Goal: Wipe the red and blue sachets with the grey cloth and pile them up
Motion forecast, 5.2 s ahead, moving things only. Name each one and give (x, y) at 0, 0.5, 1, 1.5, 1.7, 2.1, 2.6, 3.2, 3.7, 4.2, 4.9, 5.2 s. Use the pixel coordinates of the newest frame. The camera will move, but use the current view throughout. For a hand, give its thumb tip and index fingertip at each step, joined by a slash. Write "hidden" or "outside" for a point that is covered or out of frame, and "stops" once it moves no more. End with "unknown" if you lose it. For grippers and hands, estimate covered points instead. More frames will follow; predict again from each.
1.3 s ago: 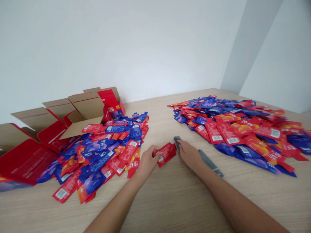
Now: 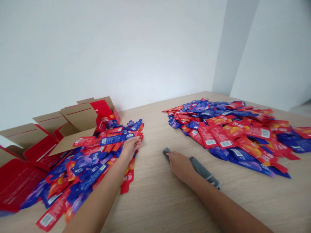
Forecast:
grey cloth: (202, 171) (202, 171) (197, 172) (202, 173) (202, 173) (197, 167) (196, 174) (203, 172) (202, 173) (200, 170) (205, 171) (203, 165)
red sachet: (196, 136) (177, 145) (155, 155) (161, 166) (161, 166) (161, 163) (159, 165) (121, 131) hidden hidden hidden hidden
red sachet: (207, 136) (207, 136) (207, 136) (207, 136) (207, 136) (207, 136) (207, 136) (207, 136) hidden hidden (158, 158) (162, 161)
right hand: (171, 158)/(166, 154) (172, 160)/(168, 159) (165, 161)/(159, 155) (169, 163)/(165, 158) (170, 162)/(166, 158) (168, 156)/(162, 149) (166, 166)/(161, 158) (172, 158)/(168, 154) (171, 160)/(167, 160) (168, 160)/(163, 157) (176, 156)/(172, 152) (177, 148)/(173, 141)

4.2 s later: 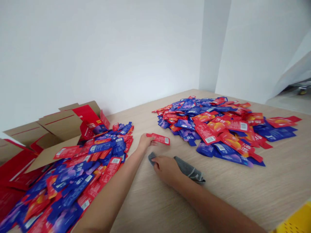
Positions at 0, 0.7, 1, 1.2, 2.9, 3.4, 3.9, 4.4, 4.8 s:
red sachet: hidden (149, 161) (152, 163) (152, 167) hidden hidden hidden hidden hidden
red sachet: hidden hidden hidden hidden (173, 129) (173, 129) (148, 162) (148, 168) (151, 163)
right hand: (157, 162)/(152, 160) (165, 157)/(162, 153) (164, 149)/(161, 142) (153, 166)/(149, 161) (163, 161)/(160, 161) (163, 161)/(159, 161) (151, 167)/(146, 160) (157, 162)/(155, 159) (160, 156)/(157, 153)

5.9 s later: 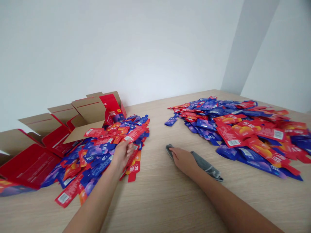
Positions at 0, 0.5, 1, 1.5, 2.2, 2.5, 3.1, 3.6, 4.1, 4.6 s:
blue sachet: (172, 121) (172, 121) (175, 127) (166, 157) (173, 152) (174, 151) (165, 162) (158, 149) hidden hidden
blue sachet: hidden hidden (156, 135) (156, 135) (156, 135) (156, 135) (156, 135) (156, 135) (158, 135) (171, 149)
left hand: (132, 140)/(130, 145) (170, 127)/(168, 123) (169, 132)/(171, 132) (169, 162)/(167, 162) (167, 156)/(167, 156) (171, 155)/(166, 160) (159, 169)/(162, 170) (147, 150)/(147, 153) (149, 139)/(150, 133) (167, 148)/(168, 150)

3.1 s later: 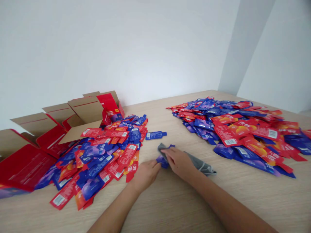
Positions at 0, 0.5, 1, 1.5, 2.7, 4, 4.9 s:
grey cloth: (198, 164) (207, 163) (206, 163) (200, 162) (206, 162) (204, 162) (202, 161)
blue sachet: (164, 161) (156, 148) hidden hidden hidden hidden hidden
blue sachet: (155, 135) (155, 135) (157, 133) (169, 148) (162, 158) hidden hidden
blue sachet: hidden hidden hidden hidden hidden (185, 125) (164, 157)
left hand: (158, 168)/(161, 169) (145, 149)/(145, 152) (147, 138)/(148, 133) (166, 147)/(166, 149) (154, 163)/(160, 163) (188, 123)/(187, 124) (164, 156)/(163, 158)
right hand: (169, 153)/(163, 148) (176, 149)/(172, 147) (174, 150)/(170, 148) (170, 151)/(164, 145) (175, 151)/(171, 149) (175, 151)/(171, 151) (173, 152)/(168, 147)

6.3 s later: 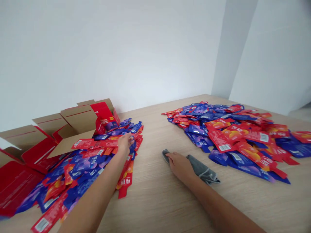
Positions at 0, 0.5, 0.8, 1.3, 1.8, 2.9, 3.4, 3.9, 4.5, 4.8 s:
grey cloth: (201, 170) (200, 169) (198, 167) (194, 177) (204, 173) (204, 172) (202, 171) (201, 171) (194, 173) (205, 171)
blue sachet: hidden (197, 130) (179, 138) (158, 166) (159, 165) (137, 139) hidden hidden hidden hidden
blue sachet: hidden hidden hidden hidden hidden hidden hidden (195, 143) (161, 170) (163, 168)
right hand: (170, 157)/(166, 155) (170, 159)/(168, 161) (168, 163)/(163, 162) (164, 170)/(158, 163) (173, 160)/(169, 156) (172, 157)/(168, 154) (170, 159)/(167, 158) (167, 164)/(167, 160) (164, 169)/(159, 163) (176, 154)/(172, 151)

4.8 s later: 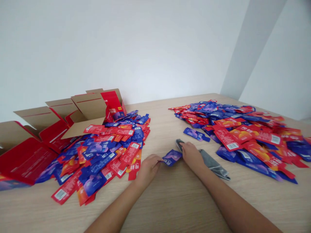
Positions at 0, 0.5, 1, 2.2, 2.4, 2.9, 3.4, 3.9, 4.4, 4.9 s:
grey cloth: (212, 164) (198, 163) (212, 164) (200, 161) (197, 167) (206, 163) (208, 163) (216, 162) (213, 164) (209, 162)
blue sachet: (172, 157) (164, 158) (141, 127) hidden hidden hidden hidden hidden hidden hidden
blue sachet: (196, 135) (196, 135) (196, 135) (165, 153) (172, 158) (174, 150) (177, 149) (169, 147) (168, 151) hidden
left hand: (160, 162)/(164, 161) (166, 164)/(163, 162) (138, 130)/(135, 128) (159, 159)/(164, 152) (159, 167)/(164, 163) (170, 165)/(168, 153) (168, 157)/(171, 157) (161, 148)/(161, 150) (162, 149)/(159, 150) (155, 120)/(158, 123)
right hand: (184, 147)/(180, 144) (169, 158)/(163, 153) (182, 150)/(178, 146) (176, 153)/(171, 146) (168, 161)/(162, 158) (177, 152)/(174, 150) (177, 152)/(173, 150) (192, 140)/(188, 135) (182, 149)/(178, 149) (180, 150)/(175, 146)

